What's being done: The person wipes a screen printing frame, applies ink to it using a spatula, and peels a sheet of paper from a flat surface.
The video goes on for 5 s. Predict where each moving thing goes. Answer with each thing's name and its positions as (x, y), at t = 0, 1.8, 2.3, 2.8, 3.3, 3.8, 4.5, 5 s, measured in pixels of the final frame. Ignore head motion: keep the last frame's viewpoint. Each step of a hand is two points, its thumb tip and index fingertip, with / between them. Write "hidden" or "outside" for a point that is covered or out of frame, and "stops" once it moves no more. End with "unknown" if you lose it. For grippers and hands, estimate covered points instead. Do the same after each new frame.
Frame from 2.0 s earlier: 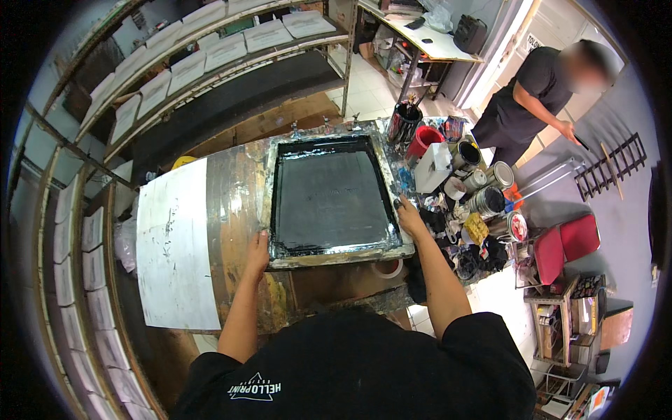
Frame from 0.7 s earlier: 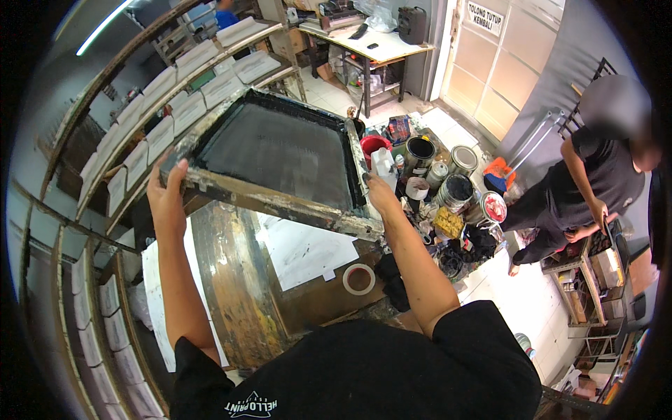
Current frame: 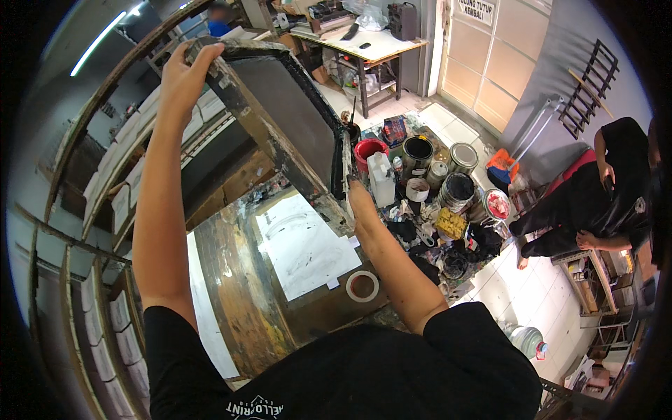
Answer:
wooden screen printing frame: (286, 121) hidden hidden (269, 104) (286, 89) (282, 79) (282, 87) (283, 84)
small ink-stained spatula: hidden (474, 247) (473, 244) (485, 235) (374, 59) (341, 38) (341, 132) (339, 39)
right hand: (348, 180)/(332, 174) (477, 255)/(479, 247) (475, 247)/(479, 242) (482, 238)/(484, 232) (380, 67)/(381, 64) (343, 43)/(341, 42) (345, 130)/(345, 131) (344, 44)/(343, 44)

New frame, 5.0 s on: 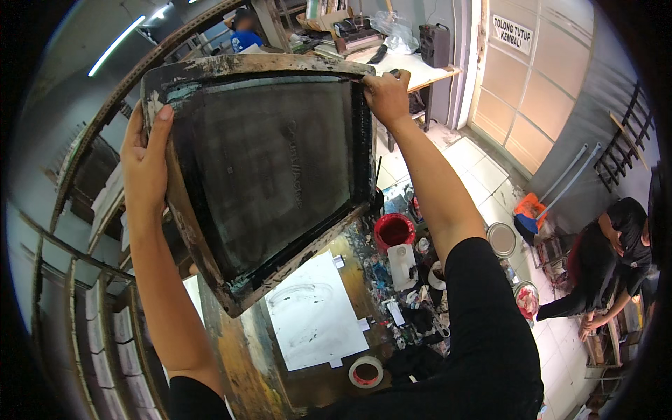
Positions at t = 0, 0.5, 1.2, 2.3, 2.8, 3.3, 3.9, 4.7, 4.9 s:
wooden screen printing frame: (273, 170) (270, 172) (271, 170) (271, 174) (272, 175) (273, 178) (272, 179) (263, 192) (255, 202)
small ink-stained spatula: (362, 78) (357, 172) (364, 79) (364, 181) (362, 186) (364, 189) (361, 189) (374, 192) (372, 191)
left hand: (165, 105)/(160, 98) (160, 109)/(155, 104) (161, 114)/(152, 107) (163, 111)/(150, 103) (164, 114)/(152, 103) (167, 114)/(156, 102) (165, 116)/(154, 105) (147, 153)/(138, 147) (134, 185)/(129, 179)
right hand: (369, 86)/(367, 86) (367, 175)/(362, 175) (371, 87)/(370, 83) (372, 184)/(368, 184) (370, 189)/(365, 189) (375, 190)/(367, 191) (372, 190)/(365, 190) (387, 194)/(381, 195) (382, 192)/(378, 192)

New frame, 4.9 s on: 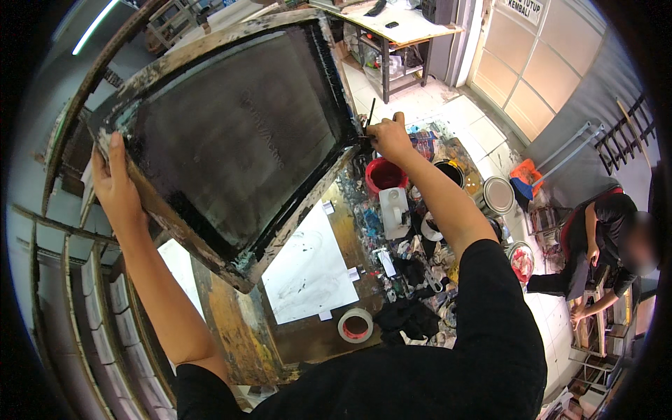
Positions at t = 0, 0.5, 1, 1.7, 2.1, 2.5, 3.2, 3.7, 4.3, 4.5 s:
wooden screen printing frame: (239, 142) (235, 159) (233, 164) (228, 152) (228, 151) (227, 151) (216, 161) (231, 156) (233, 163) (233, 163)
small ink-stained spatula: (365, 135) (361, 143) (362, 134) (315, 40) (323, 26) (335, 74) (354, 140) (353, 132) (364, 133) (365, 133)
left hand: (113, 135)/(110, 132) (119, 175)/(113, 176) (124, 194)/(123, 187) (120, 185)/(112, 173) (120, 192)/(107, 180) (123, 193)/(108, 176) (125, 187)/(112, 169) (121, 185)/(111, 167) (122, 204)/(115, 193) (125, 214)/(118, 207)
right hand: (376, 137)/(372, 137) (373, 148)/(369, 145) (371, 139)/(369, 134) (328, 41)/(325, 41) (337, 32)/(328, 32) (346, 80)/(338, 74) (361, 139)/(359, 138) (361, 136)/(360, 138) (375, 135)/(372, 135) (375, 136)/(373, 134)

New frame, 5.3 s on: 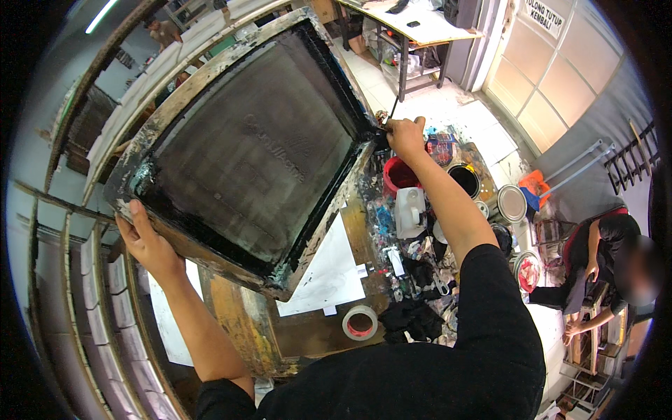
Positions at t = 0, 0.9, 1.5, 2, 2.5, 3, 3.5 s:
wooden screen printing frame: (252, 155) (271, 142) (267, 144) (257, 156) (251, 162) (253, 170) (255, 171)
left hand: (133, 204)/(128, 199) (135, 187)/(121, 168) (130, 182)/(118, 166) (131, 205)/(126, 198) (136, 212)/(135, 203) (142, 221)/(140, 212) (144, 222)/(141, 215)
right hand: (392, 134)/(390, 130) (380, 136)/(378, 138) (395, 140)/(390, 141) (390, 132)/(387, 133) (391, 142)/(388, 143) (387, 135)/(384, 136) (388, 125)/(383, 127)

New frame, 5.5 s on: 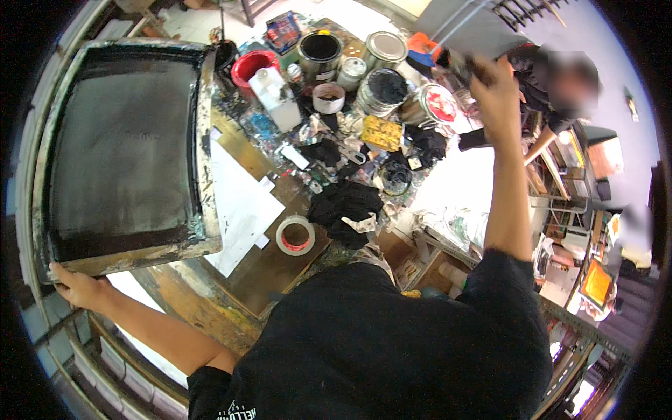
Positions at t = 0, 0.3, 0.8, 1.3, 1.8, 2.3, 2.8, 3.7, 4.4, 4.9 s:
wooden screen printing frame: (128, 157) (126, 155) (121, 157) (126, 140) (127, 222) (195, 235) (218, 249) (222, 234) (224, 230) (224, 227)
small ink-stained spatula: (460, 66) (423, 183) (418, 190) (226, 130) (203, 191) (252, 234) (273, 266) hidden hidden hidden
small black rag: (323, 153) (323, 153) (323, 153) (323, 153) (323, 153) (323, 153) (323, 153) (323, 153) (309, 146) (286, 182)
left hand: (53, 264)/(55, 265) (55, 261)/(57, 261) (58, 264)/(62, 266) (58, 247)/(62, 244) (87, 323)/(92, 306) (135, 292)/(142, 279) (151, 293)/(161, 282) (181, 310)/(188, 304) stops
right hand: (459, 74)/(459, 61) (421, 183)/(421, 176) (410, 188)/(416, 184) (231, 105)/(219, 115) (203, 195)/(201, 197) (251, 237)/(252, 240) (268, 267)/(268, 261) (337, 174)/(339, 159) (315, 150)/(316, 135) (305, 182)/(296, 172)

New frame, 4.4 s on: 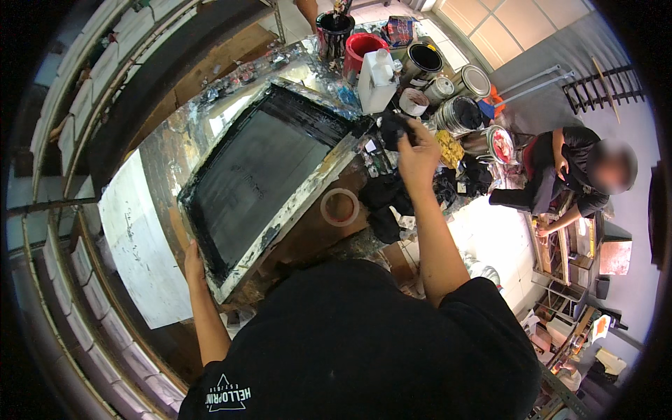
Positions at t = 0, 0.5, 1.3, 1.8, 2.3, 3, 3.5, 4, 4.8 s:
wooden screen printing frame: (262, 181) (264, 177) (264, 177) (271, 180) (265, 181) (243, 186) (238, 181) (239, 182) (236, 187)
small black rag: (394, 129) (365, 149) (374, 139) (361, 139) (296, 95) (274, 102) (330, 148) (284, 90) (331, 173)
left hand: (191, 240)/(199, 239) (190, 237)/(198, 238) (191, 236)/(197, 238) (197, 237)/(203, 238) (195, 237)/(199, 240) (179, 234)/(176, 235) (171, 227)/(164, 226) stops
right hand: (397, 134)/(402, 123) (380, 156)/(378, 143) (389, 140)/(389, 129) (372, 146)/(366, 143) (303, 92)/(292, 88) (278, 97)/(269, 96) (339, 144)/(328, 142) (289, 90)/(283, 91) (335, 175)/(333, 169)

